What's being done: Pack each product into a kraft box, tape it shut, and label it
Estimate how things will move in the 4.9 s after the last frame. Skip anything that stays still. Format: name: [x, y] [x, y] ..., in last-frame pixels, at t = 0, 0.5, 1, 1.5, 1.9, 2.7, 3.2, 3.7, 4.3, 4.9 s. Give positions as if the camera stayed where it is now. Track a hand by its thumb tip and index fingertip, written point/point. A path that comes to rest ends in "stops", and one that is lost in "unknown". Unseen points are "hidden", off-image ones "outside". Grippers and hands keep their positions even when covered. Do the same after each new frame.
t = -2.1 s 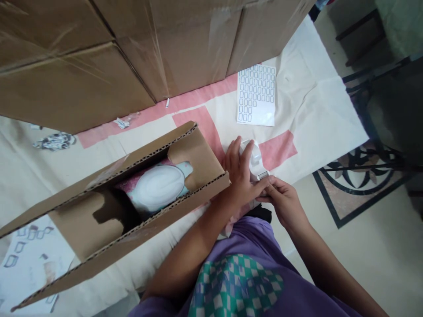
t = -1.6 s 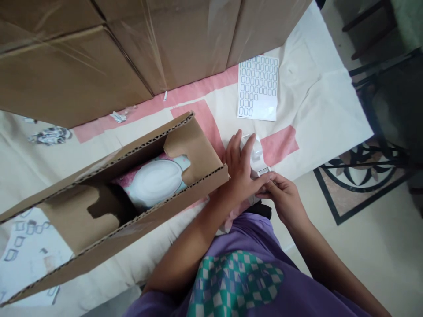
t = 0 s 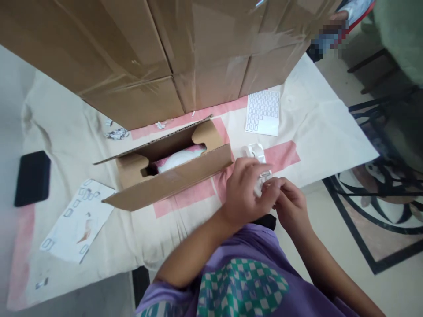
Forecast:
long kraft box: [171, 166] [171, 166] [173, 163] [182, 160] [183, 157] stops
strip of clear tape: hidden hidden hidden [165, 163] [174, 160] [178, 158] [178, 155] stops
left hand: [276, 180]/[270, 166] [218, 228]/[205, 201] [163, 218]/[164, 234] [150, 169]/[156, 172] [168, 159]/[173, 156] [178, 151]/[140, 125] [179, 154]/[152, 127] [184, 158]/[161, 127] [183, 159]/[172, 132] [175, 138]/[174, 129]
right hand: [271, 186]/[270, 191] [219, 227]/[203, 229] [211, 178]/[197, 157] [203, 160]/[189, 144] [200, 160]/[189, 144] [200, 160]/[191, 145] [201, 160]/[192, 145] [201, 160]/[191, 147] [200, 161]/[192, 146] [203, 160]/[191, 147]

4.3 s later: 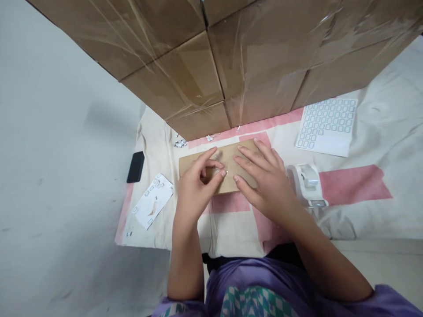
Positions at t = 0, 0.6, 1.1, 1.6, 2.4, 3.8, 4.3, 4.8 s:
long kraft box: [225, 168] [224, 169] [222, 170] [213, 172] stops
strip of clear tape: [221, 165] [220, 165] [216, 168] [212, 172] stops
sheet of blue-bordered labels: [327, 127] [327, 127] [327, 127] [327, 127] [332, 127] [320, 137] [325, 134] [328, 132]
left hand: [223, 172]/[217, 148] [219, 153]/[219, 145] [228, 194]/[221, 170] [421, 160]/[390, 137] [331, 139]/[324, 125] [307, 132]/[311, 121] [310, 123]/[313, 121] [315, 126]/[317, 107]
right hand: [237, 176]/[232, 161] [241, 175]/[231, 161] [243, 185]/[231, 168] [379, 102]/[369, 96] [382, 104]/[372, 106] [315, 133]/[306, 130] [325, 129]/[318, 130] [335, 124]/[329, 131]

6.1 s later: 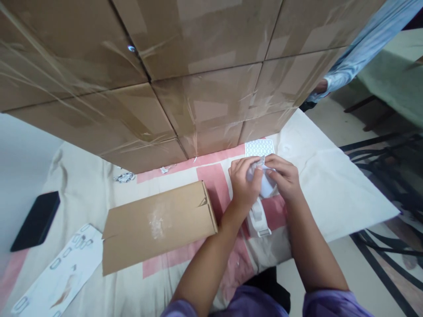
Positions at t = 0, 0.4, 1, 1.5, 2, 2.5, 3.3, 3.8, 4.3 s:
left hand: [260, 165]/[263, 160] [256, 167]/[266, 161] [261, 170]/[264, 161] [258, 171]/[264, 155] [258, 172]/[268, 153] [260, 172]/[272, 156] [262, 170]/[274, 157] [267, 176]/[268, 156] [262, 176]/[267, 155]
right hand: [266, 171]/[260, 170] [266, 170]/[260, 168] [269, 170]/[263, 169] [269, 170]/[263, 171] [266, 172]/[262, 171] [266, 173]/[262, 172] [269, 173]/[264, 174] stops

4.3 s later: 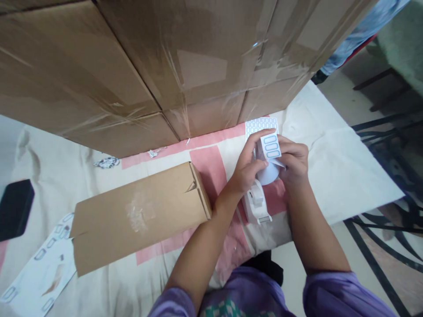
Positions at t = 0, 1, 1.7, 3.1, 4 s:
sheet of blue-bordered labels: [268, 164] [265, 151] [268, 145] [264, 131] [265, 149]
left hand: [268, 158]/[275, 133] [275, 151]/[275, 126] [265, 146]/[271, 131] [276, 165]/[296, 149] [216, 147]/[221, 129]
right hand: [275, 154]/[271, 160] [271, 149]/[264, 152] [274, 152]/[267, 151] [248, 162]/[249, 147] [280, 144]/[277, 133]

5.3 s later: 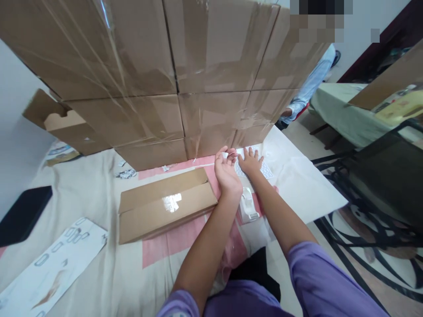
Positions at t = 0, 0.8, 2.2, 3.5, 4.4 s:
long kraft box: [167, 205] [167, 205] [177, 202] [179, 201] [180, 200]
small label sticker: hidden [249, 159] [206, 201] stops
left hand: [220, 156]/[225, 149] [244, 157]/[231, 154] [176, 194]/[170, 176] [176, 195]/[172, 176] [177, 194]/[175, 176]
right hand: [240, 155]/[245, 149] [243, 160]/[242, 164] [208, 202]/[202, 205] stops

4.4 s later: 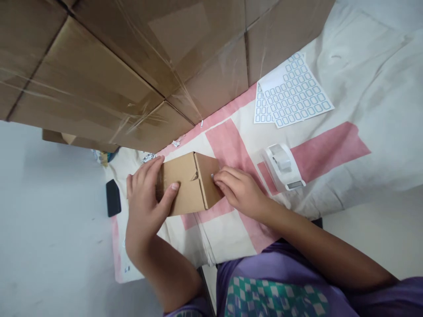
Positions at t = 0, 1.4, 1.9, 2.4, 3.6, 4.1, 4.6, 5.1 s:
long kraft box: [184, 184] [185, 186] [176, 188] [168, 194] [150, 210] hidden outside [95, 39]
blue and yellow product packet: [100, 157] [100, 157] [100, 157] [100, 157] [100, 157] [100, 157] [100, 157] [88, 150]
left hand: [173, 181]/[167, 158] [173, 181]/[167, 159] [173, 181]/[166, 161] [172, 183]/[166, 164] [87, 253]/[106, 246] unknown
right hand: [219, 182]/[214, 185] [229, 182]/[224, 185] [213, 210]/[207, 167] [218, 182]/[214, 183] [210, 218]/[201, 147] unknown

